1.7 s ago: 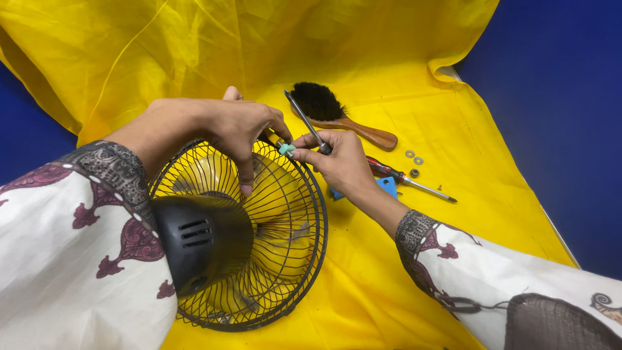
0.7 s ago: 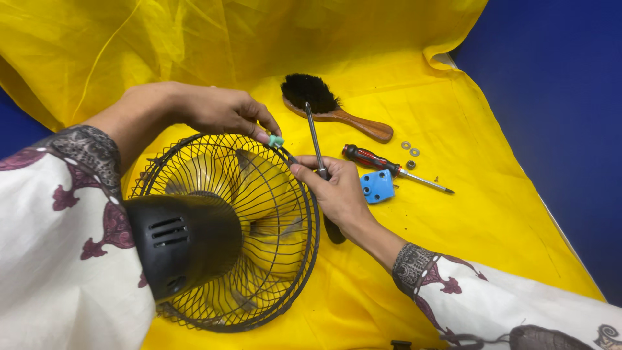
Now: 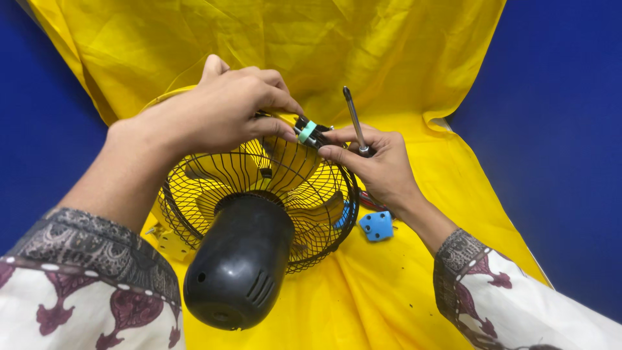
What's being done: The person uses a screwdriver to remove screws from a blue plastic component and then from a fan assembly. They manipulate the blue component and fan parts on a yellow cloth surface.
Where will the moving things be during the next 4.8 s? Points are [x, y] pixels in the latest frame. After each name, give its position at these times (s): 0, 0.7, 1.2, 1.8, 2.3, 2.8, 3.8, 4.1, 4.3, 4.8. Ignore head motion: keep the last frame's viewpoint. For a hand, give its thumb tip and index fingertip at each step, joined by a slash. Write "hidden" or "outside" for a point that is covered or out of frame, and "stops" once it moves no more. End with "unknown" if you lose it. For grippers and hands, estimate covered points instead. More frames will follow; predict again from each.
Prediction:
black fan with wire cage: [258, 209] [266, 222] [259, 175] [256, 175] [274, 175] [280, 186] [282, 185] [281, 184] [287, 171] [284, 180]
black-handled screwdriver: [363, 150] [369, 162] [333, 171] [309, 139] [328, 158] [333, 162] [342, 162] [359, 173] [372, 185] [368, 172]
yellow fan rim band: [175, 94] [151, 125] [155, 187] [154, 179] [166, 176] [259, 171] [178, 157] stops
small teal plastic clip: [307, 132] [322, 171] [298, 165] [299, 157] [303, 161] [310, 160] [323, 163] [327, 162] [315, 167] [317, 160]
left hand: [291, 140]/[298, 121] [306, 180]/[305, 142] [267, 198]/[267, 146] [266, 171]/[267, 138] [280, 179]/[275, 140] [288, 178]/[277, 147] [305, 173]/[291, 138] [308, 170]/[297, 136] [304, 172]/[289, 137] [306, 169]/[292, 137]
right hand: [326, 152]/[323, 138] [320, 192]/[314, 147] [299, 181]/[293, 150] [298, 172]/[297, 139] [307, 174]/[305, 140] [309, 177]/[309, 142] [321, 180]/[322, 144] [329, 178]/[336, 149] [337, 167]/[334, 174] [321, 167]/[320, 169]

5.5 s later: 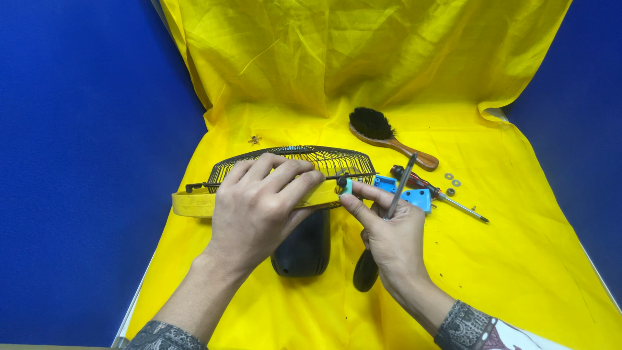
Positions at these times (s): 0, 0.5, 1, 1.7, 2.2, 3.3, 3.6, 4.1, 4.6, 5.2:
black fan with wire cage: [299, 214] [303, 215] [297, 213] [295, 214] [294, 211] [285, 223] [285, 223] [283, 223] [284, 225] [284, 230]
black-handled screwdriver: [388, 220] [388, 217] [391, 203] [389, 201] [392, 197] [374, 172] [368, 167] [393, 186] [371, 213] [354, 219]
yellow fan rim band: [209, 205] [210, 212] [302, 195] [285, 207] [271, 183] [193, 187] [195, 189] stops
small teal plastic clip: [347, 187] [350, 184] [351, 171] [337, 181] [338, 170] [319, 181] [319, 183] [309, 181] [309, 182] [314, 179]
long metal screw: hidden hidden hidden hidden hidden hidden hidden [345, 164] [325, 181] [326, 172]
left hand: [312, 208]/[315, 176] [316, 208]/[315, 175] [317, 209]/[311, 164] [299, 219]/[298, 185] [302, 204]/[301, 145] [316, 197]/[293, 176] [314, 199]/[293, 181] [308, 192]/[307, 170] [308, 193]/[296, 172] [312, 190]/[304, 170]
right hand: [347, 200]/[350, 188] [350, 199]/[349, 184] [353, 183]/[355, 168] [338, 196]/[339, 179] [343, 182]/[346, 173] [330, 182]/[328, 178] [323, 176]/[327, 183] [355, 164]/[339, 160] [335, 172]/[337, 169] [335, 162]/[340, 172]

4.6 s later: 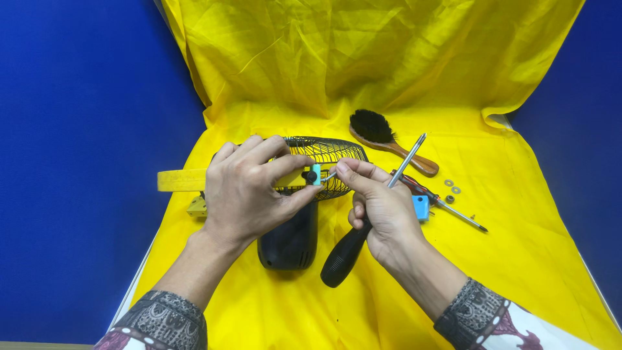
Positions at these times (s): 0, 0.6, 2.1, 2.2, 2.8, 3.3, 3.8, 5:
black fan with wire cage: [290, 216] [289, 221] [283, 219] [282, 219] [275, 225] [272, 226] [273, 225] [277, 221]
black-handled screwdriver: [374, 209] [358, 215] [367, 184] [364, 187] [358, 181] [376, 203] [389, 195] [388, 174]
small teal plastic clip: [316, 175] [321, 173] [315, 173] [315, 172] [305, 177] [301, 176] stops
long metal screw: [330, 176] [332, 168] [329, 164] [329, 165] [323, 167] [318, 171] [313, 173] [313, 170]
left hand: [314, 186]/[303, 164] [318, 183]/[311, 163] [316, 183]/[313, 162] [316, 182]/[313, 161] [321, 180]/[308, 168] [313, 176]/[299, 169] [314, 185]/[296, 174] [312, 172]/[296, 170]
right hand: [341, 168]/[342, 165] [341, 158]/[345, 168] [337, 146]/[340, 182] [335, 146]/[340, 185] [333, 135]/[335, 184] [373, 172]/[370, 171] [382, 207]/[376, 194] [380, 188]/[378, 168]

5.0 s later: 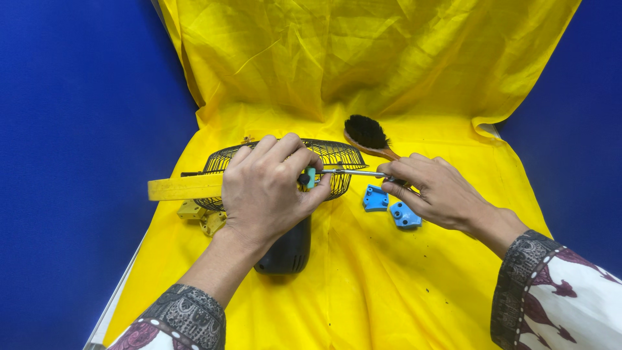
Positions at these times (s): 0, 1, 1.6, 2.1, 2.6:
right hand: [386, 191]/[383, 172] [389, 190]/[394, 178] [390, 188]/[394, 177] [391, 188]/[394, 178] [397, 184]/[401, 165]

